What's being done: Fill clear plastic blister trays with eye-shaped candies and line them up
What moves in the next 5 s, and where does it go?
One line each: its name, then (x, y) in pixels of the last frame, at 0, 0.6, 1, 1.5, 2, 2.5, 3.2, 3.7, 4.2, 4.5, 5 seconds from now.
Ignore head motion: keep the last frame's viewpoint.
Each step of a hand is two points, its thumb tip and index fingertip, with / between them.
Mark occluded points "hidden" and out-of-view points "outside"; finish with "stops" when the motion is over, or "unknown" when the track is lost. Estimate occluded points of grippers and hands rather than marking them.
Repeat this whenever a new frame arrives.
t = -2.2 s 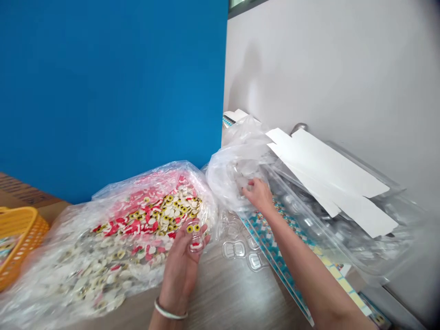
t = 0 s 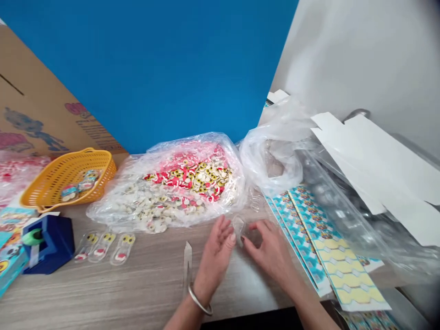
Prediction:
clear plastic blister tray: (238, 230) (194, 202) (194, 202) (194, 202) (193, 204) (195, 201) (191, 201) (195, 201) (223, 205) (241, 203) (242, 203)
yellow eye-shaped candy: hidden hidden hidden hidden hidden (194, 192) (187, 195) (194, 193) (222, 198) (240, 196) (242, 197)
red mouth-shaped candy: hidden hidden hidden hidden hidden hidden hidden (196, 198) (222, 204) (243, 210) (244, 210)
left hand: (232, 233)/(226, 217) (191, 190)/(191, 191) (192, 190)/(192, 192) (192, 192)/(193, 191) (187, 190)/(194, 190) (193, 191)/(196, 189) (186, 194)/(187, 193) (193, 193)/(194, 189) (227, 203)/(222, 192) (246, 203)/(236, 190) (247, 202)/(238, 191)
right hand: (244, 237)/(247, 232) (208, 179)/(207, 180) (207, 177)/(206, 178) (202, 178)/(200, 178) (194, 198)/(193, 199) (200, 191)/(196, 193) (191, 185)/(185, 186) (202, 198)/(195, 200) (226, 224)/(221, 215) (252, 216)/(248, 213) (277, 169)/(279, 164)

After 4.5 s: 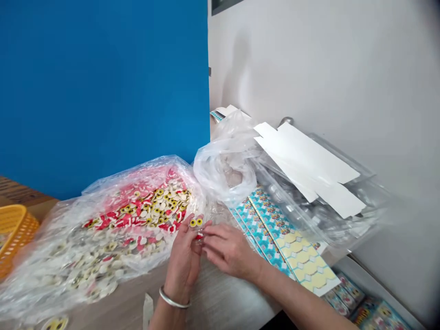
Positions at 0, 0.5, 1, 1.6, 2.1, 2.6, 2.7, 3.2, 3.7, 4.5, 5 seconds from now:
clear plastic blister tray: (197, 230) (201, 229) (196, 243) (124, 327) outside outside stops
clear plastic blister tray: hidden hidden hidden hidden hidden hidden hidden (193, 270) (137, 267) (139, 260) (150, 265)
clear plastic blister lid: hidden hidden (204, 242) outside hidden hidden hidden hidden hidden hidden hidden
yellow eye-shaped candy: (197, 222) (200, 222) (192, 236) (118, 320) hidden hidden hidden hidden hidden hidden hidden
red mouth-shaped candy: (199, 237) (203, 235) (196, 252) hidden hidden hidden hidden hidden hidden hidden hidden
yellow eye-shaped candy: hidden hidden hidden hidden hidden hidden hidden hidden hidden (142, 239) (148, 248)
left hand: (202, 229)/(194, 215) (205, 226)/(197, 216) (183, 231)/(194, 225) outside/(119, 307) outside unknown
right hand: (208, 243)/(204, 240) (235, 180)/(237, 174) (208, 228)/(204, 222) (127, 314)/(132, 303) (87, 324)/(86, 314) (225, 261)/(226, 256) (243, 256)/(243, 252) (193, 278)/(188, 283) (159, 216)/(154, 217) (148, 235)/(144, 241) (152, 250)/(147, 252)

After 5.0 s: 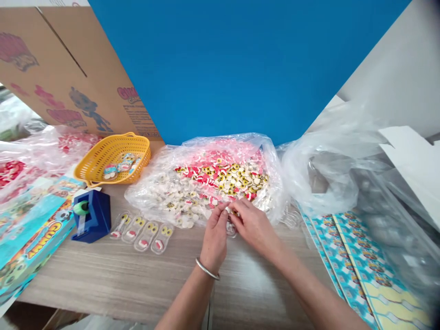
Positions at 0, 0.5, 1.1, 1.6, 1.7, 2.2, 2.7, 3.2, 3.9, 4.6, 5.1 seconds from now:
clear plastic blister tray: (230, 225) (233, 225) (230, 222) (226, 220) (227, 218) (232, 217) (238, 221) (240, 224) (248, 228) (262, 220) (273, 229)
yellow eye-shaped candy: (229, 210) (233, 217) (228, 214) (226, 213) (227, 211) (230, 209) (236, 214) (238, 216) (250, 220) (262, 213) (271, 220)
red mouth-shaped candy: hidden hidden hidden hidden hidden hidden (246, 204) (248, 207) (246, 233) (262, 230) (273, 238)
right hand: (233, 213)/(228, 213) (238, 216)/(237, 223) (237, 220)/(229, 215) (247, 210)/(240, 208) (255, 201)/(248, 198) (252, 196)/(249, 197) (251, 204)/(250, 205) (252, 209)/(246, 207) (250, 239)/(243, 236) (312, 169)/(316, 165) (318, 208)/(313, 197)

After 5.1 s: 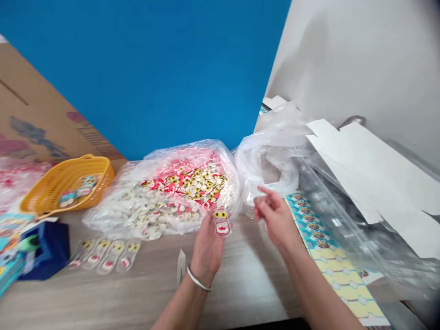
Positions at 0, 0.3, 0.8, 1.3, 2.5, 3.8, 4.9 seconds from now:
clear plastic blister tray: (222, 222) (211, 244) (160, 268) (144, 259) stops
clear plastic blister tray: hidden hidden hidden hidden (209, 236) (183, 219) (192, 218)
clear plastic blister lid: (261, 213) (212, 242) (161, 267) hidden hidden hidden hidden
yellow eye-shaped candy: (221, 214) (211, 236) (160, 259) hidden hidden hidden hidden
left hand: (211, 211)/(217, 206) (214, 241)/(210, 229) (161, 266)/(156, 250) (139, 280)/(144, 267) (205, 227)/(206, 219) (181, 210)/(185, 208) (192, 209)/(196, 205)
right hand: (256, 196)/(257, 187) (216, 251)/(217, 240) (164, 270)/(168, 267) (151, 261)/(153, 247) (219, 240)/(213, 233) (200, 188)/(199, 189) (197, 211)/(186, 204)

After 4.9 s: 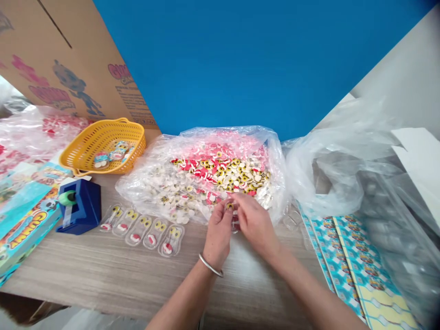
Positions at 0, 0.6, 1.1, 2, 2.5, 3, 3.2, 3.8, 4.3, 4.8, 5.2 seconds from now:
clear plastic blister tray: (232, 215) (231, 214) (231, 215) (222, 211) (226, 213) (250, 231) (262, 241) (285, 252) (269, 240) (306, 258) (303, 288)
clear plastic blister lid: hidden hidden hidden hidden hidden hidden hidden hidden hidden (306, 237) (300, 282)
yellow eye-shaped candy: (230, 205) (228, 206) (231, 208) (222, 205) (225, 206) (251, 223) (264, 232) (283, 241) (268, 231) (303, 248) (298, 270)
red mouth-shaped candy: hidden hidden hidden hidden (235, 191) (248, 240) (256, 246) (280, 263) (264, 249) (300, 270) hidden
left hand: (234, 205)/(235, 200) (232, 208)/(233, 201) (234, 209)/(234, 201) (227, 203)/(223, 201) (224, 203)/(224, 198) (250, 223)/(250, 216) (267, 233)/(262, 224) (289, 242)/(279, 233) (270, 231)/(261, 222) (291, 236)/(302, 236) (316, 287)/(301, 261)
right hand: (239, 208)/(228, 198) (238, 212)/(234, 210) (239, 210)/(236, 210) (233, 192)/(232, 194) (241, 195)/(235, 196) (253, 246)/(247, 241) (262, 250)/(260, 251) (328, 185)/(321, 183) (314, 159)/(309, 156) (317, 245)/(302, 227) (291, 319)/(292, 274)

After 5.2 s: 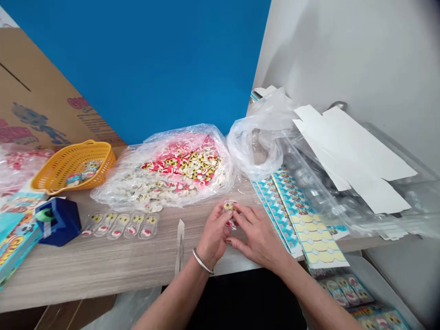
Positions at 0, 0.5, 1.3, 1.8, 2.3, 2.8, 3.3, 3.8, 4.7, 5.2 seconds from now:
clear plastic blister tray: (230, 214) (205, 227) (170, 233) (164, 221) stops
clear plastic blister tray: hidden hidden hidden hidden hidden (214, 205) (184, 197) (187, 198) (183, 190) (185, 191)
clear plastic blister lid: (231, 213) (205, 226) (169, 232) hidden hidden hidden hidden hidden hidden hidden
yellow eye-shaped candy: (229, 206) (204, 222) (169, 226) hidden hidden hidden hidden hidden hidden hidden
left hand: (235, 209)/(232, 202) (207, 228)/(207, 215) (167, 237)/(167, 218) (165, 238)/(166, 228) (170, 233)/(167, 223) (214, 202)/(219, 201) (182, 188)/(184, 189) (186, 188)/(189, 189) (188, 181)/(188, 182) (178, 182)/(187, 182)
right hand: (229, 238)/(227, 211) (213, 226)/(204, 217) (168, 232)/(176, 231) (171, 222)/(171, 213) (227, 199)/(228, 196) (216, 223)/(210, 223) (197, 151)/(198, 153) (192, 166)/(193, 155) (207, 170)/(204, 172) (193, 179)/(191, 178)

